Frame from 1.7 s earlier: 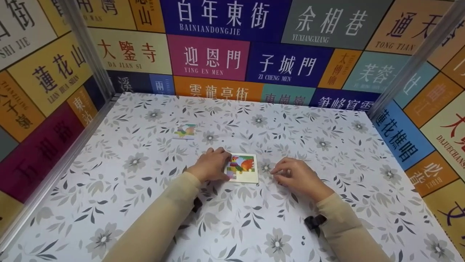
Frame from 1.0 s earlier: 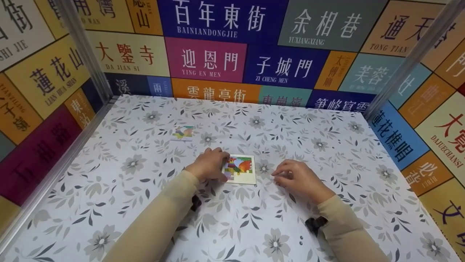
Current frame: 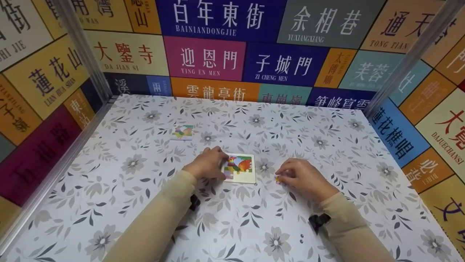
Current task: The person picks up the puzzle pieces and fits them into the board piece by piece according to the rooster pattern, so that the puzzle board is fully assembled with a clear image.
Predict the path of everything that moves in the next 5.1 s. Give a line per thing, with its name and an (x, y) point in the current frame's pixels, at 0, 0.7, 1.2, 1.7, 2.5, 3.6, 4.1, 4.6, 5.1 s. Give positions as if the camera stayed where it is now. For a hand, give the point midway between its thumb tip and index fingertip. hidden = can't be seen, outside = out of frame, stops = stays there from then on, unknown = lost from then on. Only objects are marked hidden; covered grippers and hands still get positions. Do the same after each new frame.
yellow and purple puzzle piece: (279, 179) (279, 179) (276, 178) (274, 177) (262, 173) (245, 174) (241, 174) (237, 174) (237, 174)
right hand: (281, 174) (286, 179) (284, 179) (281, 178) (269, 175) (254, 176) (248, 176) (244, 174) (244, 174)

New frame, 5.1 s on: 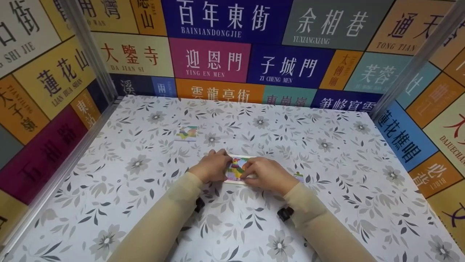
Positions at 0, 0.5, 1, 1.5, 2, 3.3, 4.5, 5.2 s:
purple and green puzzle piece: (299, 177) hidden hidden hidden hidden (300, 178) (285, 179) (275, 180)
right hand: (248, 176) (260, 172) (272, 172) (279, 173) (287, 173) (302, 176) (289, 176) (279, 177)

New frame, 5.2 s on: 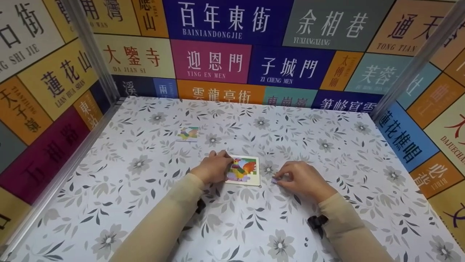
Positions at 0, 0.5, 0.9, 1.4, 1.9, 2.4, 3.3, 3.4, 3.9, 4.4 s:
purple and green puzzle piece: (276, 180) (267, 179) (263, 178) (257, 177) (253, 177) stops
right hand: (280, 178) (273, 177) (268, 177) (263, 177) (259, 177) stops

